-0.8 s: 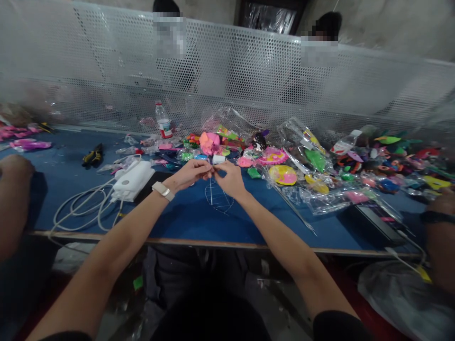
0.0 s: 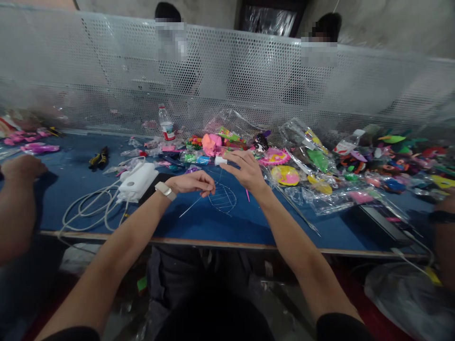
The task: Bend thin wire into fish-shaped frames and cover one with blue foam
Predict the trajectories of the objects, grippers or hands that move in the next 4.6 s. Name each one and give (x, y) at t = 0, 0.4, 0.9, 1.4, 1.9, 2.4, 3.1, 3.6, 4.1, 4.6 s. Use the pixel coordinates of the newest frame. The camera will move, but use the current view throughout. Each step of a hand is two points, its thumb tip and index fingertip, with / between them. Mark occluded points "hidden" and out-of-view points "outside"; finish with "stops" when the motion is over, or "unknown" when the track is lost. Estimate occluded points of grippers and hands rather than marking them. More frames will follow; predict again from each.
fish-shaped wire frame: (223, 199) (223, 199) (223, 199) (223, 199) (222, 197) (223, 184) (232, 170) (231, 166) stops
straight thin wire piece: (191, 206) (196, 210) (220, 186) hidden hidden hidden hidden hidden hidden hidden
left hand: (215, 191)/(213, 196) (215, 191)/(212, 197) (218, 168)/(215, 172) (222, 191)/(220, 181) (219, 188)/(218, 181) (217, 168)/(211, 158) (225, 176)/(223, 176) (227, 176)/(224, 179) (226, 177)/(224, 180) (227, 181)/(225, 179)
right hand: (227, 167)/(219, 168) (235, 153)/(230, 154) (221, 186)/(223, 188) (232, 171)/(229, 177) (227, 191)/(232, 191) (227, 177)/(231, 177) (238, 158)/(240, 160) (235, 161)/(236, 163) (234, 161)/(233, 164) (232, 162)/(232, 164)

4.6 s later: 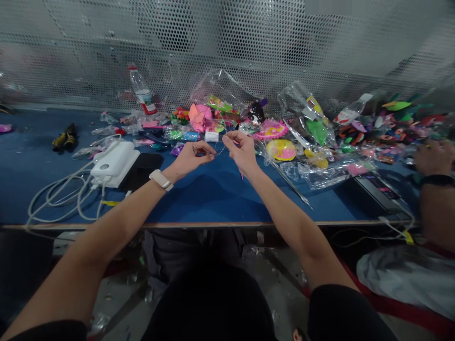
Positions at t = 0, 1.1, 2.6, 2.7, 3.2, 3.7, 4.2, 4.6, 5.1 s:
fish-shaped wire frame: (217, 140) (219, 137) (202, 141) (203, 141) (204, 142) stops
left hand: (216, 158)/(215, 156) (210, 147)/(206, 146) (194, 130)/(188, 129) (196, 131)/(189, 130) (200, 135)/(194, 133) (203, 134)/(196, 138) (203, 134)/(199, 138) (203, 132)/(203, 139) (203, 133)/(203, 140)
right hand: (222, 135)/(222, 139) (231, 129)/(227, 132) (216, 144)/(215, 154) (216, 144)/(215, 154) (214, 143)/(212, 152) stops

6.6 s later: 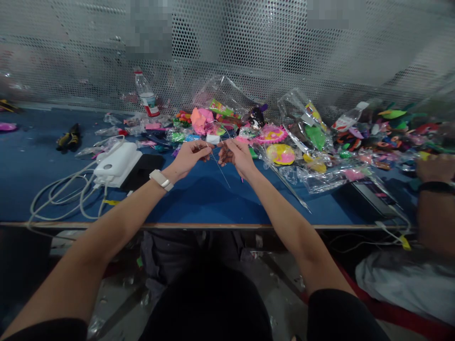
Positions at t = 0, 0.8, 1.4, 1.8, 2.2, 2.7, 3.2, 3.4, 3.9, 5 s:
fish-shaped wire frame: (223, 153) (223, 154) (223, 154) (222, 153) (221, 154) (217, 156) (220, 158) (220, 157) (217, 160) (218, 160)
straight thin wire piece: (220, 169) (220, 169) (220, 169) (218, 169) (215, 167) (208, 170) (208, 170) (208, 170) (207, 170) (208, 166)
left hand: (212, 150)/(213, 149) (213, 149)/(213, 149) (214, 151)/(214, 149) (213, 149)/(208, 147) (211, 145)/(206, 143) (212, 145)/(208, 147) (213, 149)/(207, 141) (213, 148)/(207, 141) stops

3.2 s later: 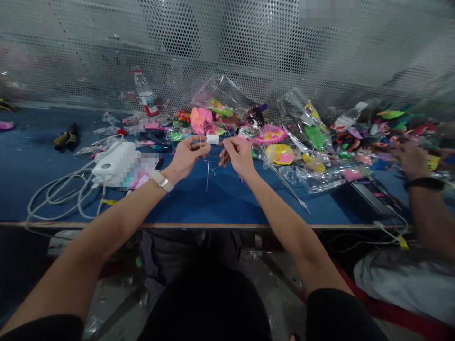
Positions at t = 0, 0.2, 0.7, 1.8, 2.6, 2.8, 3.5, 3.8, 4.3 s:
left hand: (213, 148)/(206, 141) (212, 147)/(206, 141) (208, 145)/(206, 146) (211, 142)/(206, 144) (207, 137)/(202, 142) (205, 136)/(202, 140) (207, 137)/(202, 141) (208, 139)/(203, 142) (205, 140)/(201, 142)
right hand: (223, 136)/(219, 147) (222, 136)/(219, 147) (218, 141)/(217, 150) (218, 139)/(217, 150) (216, 143)/(217, 154) stops

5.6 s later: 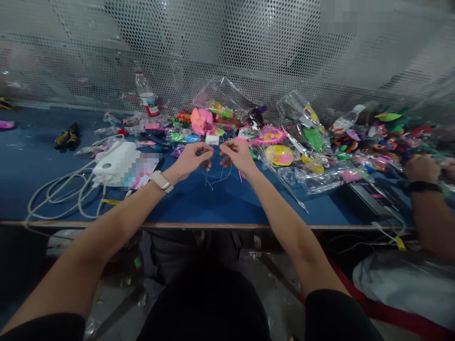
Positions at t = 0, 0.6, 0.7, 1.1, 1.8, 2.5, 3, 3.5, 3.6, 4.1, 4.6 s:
left hand: (216, 154)/(213, 155) (222, 161)/(220, 162) (222, 161)/(220, 162) (221, 160)/(221, 161) (220, 155)/(215, 162) (217, 156)/(213, 162) stops
right hand: (216, 143)/(221, 146) (215, 144)/(221, 149) (215, 144)/(221, 149) (217, 145)/(221, 149) (214, 149)/(219, 149) (215, 152)/(218, 149) (214, 151)/(216, 150) (215, 153)/(216, 150) (215, 153)/(217, 150) (217, 150)/(219, 153) (215, 157)/(217, 156)

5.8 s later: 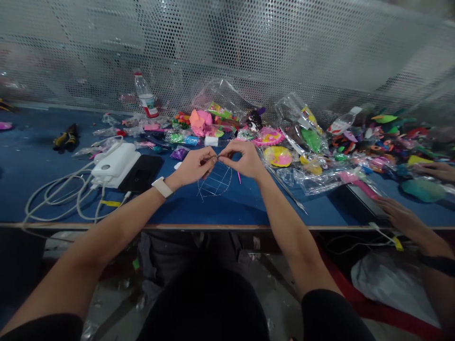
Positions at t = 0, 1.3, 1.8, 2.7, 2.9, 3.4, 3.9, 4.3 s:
fish-shaped wire frame: (215, 178) (216, 178) (217, 179) (216, 177) (216, 177) (217, 180) (216, 180) (224, 155)
left hand: (216, 159)/(214, 164) (219, 160)/(217, 166) (219, 156)/(214, 163) (218, 161)/(215, 166) (218, 161)/(216, 166) (221, 160)/(215, 166) (220, 161)/(216, 166) (211, 154)/(210, 148)
right hand: (219, 158)/(220, 160) (218, 156)/(220, 160) (217, 153)/(218, 156) (216, 157)/(222, 160) (217, 158)/(223, 161) (221, 157)/(220, 163) (221, 156)/(222, 166) (236, 143)/(239, 149)

